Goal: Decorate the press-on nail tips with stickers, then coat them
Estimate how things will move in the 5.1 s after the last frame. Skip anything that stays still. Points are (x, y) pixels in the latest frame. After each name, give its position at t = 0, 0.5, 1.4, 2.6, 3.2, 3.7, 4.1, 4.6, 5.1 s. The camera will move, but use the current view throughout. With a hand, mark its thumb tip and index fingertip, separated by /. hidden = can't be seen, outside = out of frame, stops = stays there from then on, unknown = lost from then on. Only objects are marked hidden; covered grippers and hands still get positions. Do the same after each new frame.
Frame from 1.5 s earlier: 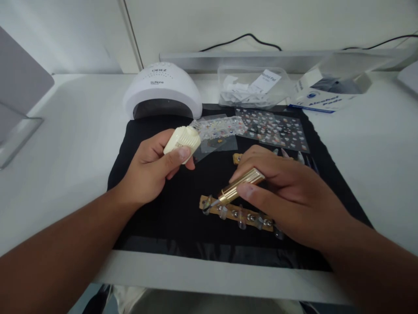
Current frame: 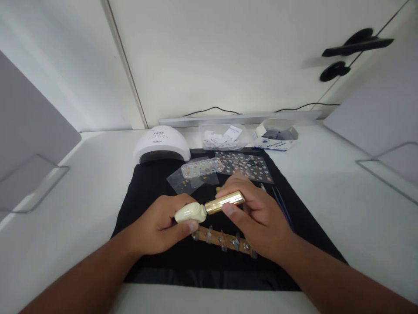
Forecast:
cream gel polish bottle: (191, 213) (212, 276) outside outside (177, 308) (140, 192) (154, 183) (156, 185) (156, 185)
gold polish brush cap: (225, 202) (308, 297) hidden outside hidden (216, 217) (209, 212) stops
left hand: (201, 230)/(198, 227) outside/(227, 289) outside outside/(206, 303) outside/(188, 289) (142, 196)/(146, 189) (155, 186)/(158, 179) (156, 188)/(159, 181) (156, 190)/(160, 182)

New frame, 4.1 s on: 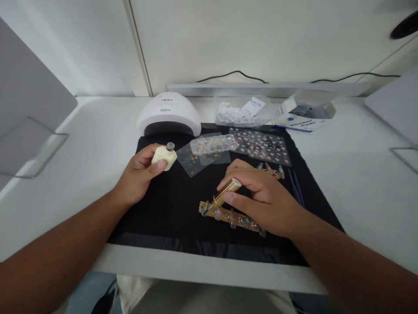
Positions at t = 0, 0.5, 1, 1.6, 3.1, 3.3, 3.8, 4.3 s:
cream gel polish bottle: (164, 157) (166, 159) (167, 160) (166, 160) (168, 165) (169, 165) (180, 182) (185, 192)
gold polish brush cap: (227, 192) (228, 191) (227, 194) (223, 193) (230, 188) (232, 193) (276, 166) (256, 175)
left hand: (166, 161)/(169, 153) (167, 163)/(170, 156) (167, 165)/(171, 157) (166, 166)/(169, 156) (168, 171)/(173, 163) (169, 172)/(174, 164) (186, 191)/(187, 186) (193, 203)/(193, 196)
right hand: (220, 189)/(221, 197) (220, 187)/(221, 195) (219, 190)/(224, 202) (217, 188)/(222, 200) (225, 186)/(221, 190) (226, 189)/(222, 193) (274, 166)/(261, 161) (256, 175)/(242, 171)

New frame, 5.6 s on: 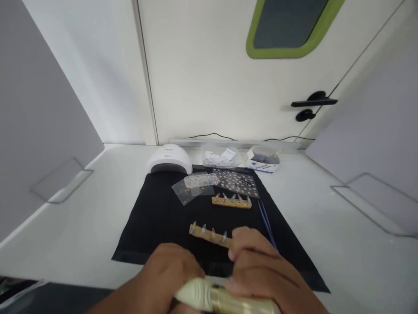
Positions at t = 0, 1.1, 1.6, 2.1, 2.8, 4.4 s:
cream gel polish bottle: (195, 294) (198, 259) (190, 256) (149, 242) (152, 241) hidden
gold polish brush cap: (243, 304) (233, 249) (236, 231) (208, 204) stops
left hand: (197, 290)/(201, 267) (206, 274)/(204, 264) (196, 268)/(197, 256) (152, 243)/(157, 238) (154, 242)/(154, 238) unknown
right hand: (227, 261)/(220, 258) (227, 246)/(222, 248) (233, 225)/(224, 227) (204, 201)/(203, 204) (202, 200)/(202, 207) (202, 201)/(202, 208)

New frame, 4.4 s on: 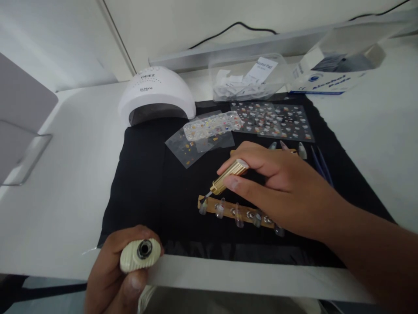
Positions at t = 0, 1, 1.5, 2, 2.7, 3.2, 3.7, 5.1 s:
cream gel polish bottle: hidden (154, 249) (179, 242) (192, 250) outside (210, 306) (183, 273) (144, 252)
gold polish brush cap: (229, 177) (260, 178) (271, 212) (254, 250) hidden hidden hidden (226, 173)
right hand: (221, 174)/(222, 184) (249, 175)/(238, 178) (272, 211)/(236, 204) (249, 257)/(233, 246) unknown

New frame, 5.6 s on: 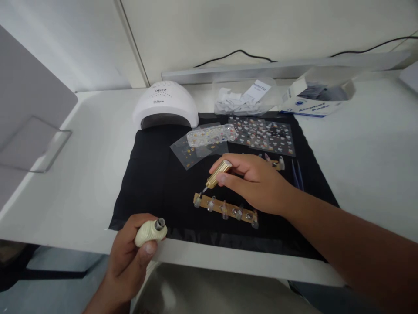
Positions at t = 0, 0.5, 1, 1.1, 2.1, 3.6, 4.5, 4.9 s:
cream gel polish bottle: (151, 232) (152, 232) (153, 231) (153, 231) (179, 237) (187, 295) (199, 270) (182, 251)
gold polish brush cap: (219, 174) (220, 172) (221, 173) (224, 169) (251, 206) outside (270, 270) (309, 215)
left hand: (151, 237)/(155, 225) (152, 237)/(157, 226) (153, 236)/(158, 227) (153, 236)/(158, 226) (183, 248)/(187, 235) outside/(203, 294) (207, 289)/(209, 262) (188, 262)/(191, 248)
right hand: (215, 175)/(212, 179) (216, 172)/(215, 177) (217, 174)/(216, 178) (217, 170)/(217, 174) (259, 209)/(231, 206) unknown

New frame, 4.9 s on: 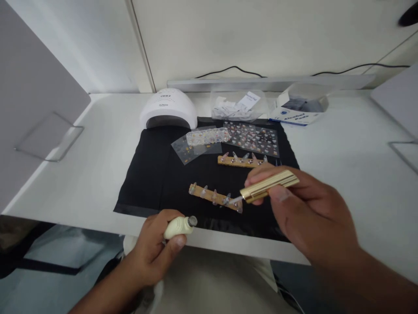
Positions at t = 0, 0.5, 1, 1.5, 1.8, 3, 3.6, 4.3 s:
cream gel polish bottle: (178, 227) (164, 220) (164, 222) (164, 222) (165, 222) (167, 221) (180, 217) (190, 219)
gold polish brush cap: (269, 186) (221, 175) (219, 178) (220, 178) (226, 176) (225, 173) (245, 174) (230, 199)
left hand: (182, 235)/(186, 225) (162, 226)/(169, 217) (161, 229)/(168, 216) (163, 229)/(169, 216) (166, 228)/(170, 215) (167, 228)/(171, 215) (183, 223)/(187, 216) (195, 226)/(197, 219)
right hand: (262, 181)/(248, 186) (216, 173)/(215, 181) (215, 175)/(215, 184) (217, 176)/(214, 182) (220, 173)/(216, 178) (221, 172)/(218, 176) (248, 174)/(231, 176) (228, 201)/(218, 196)

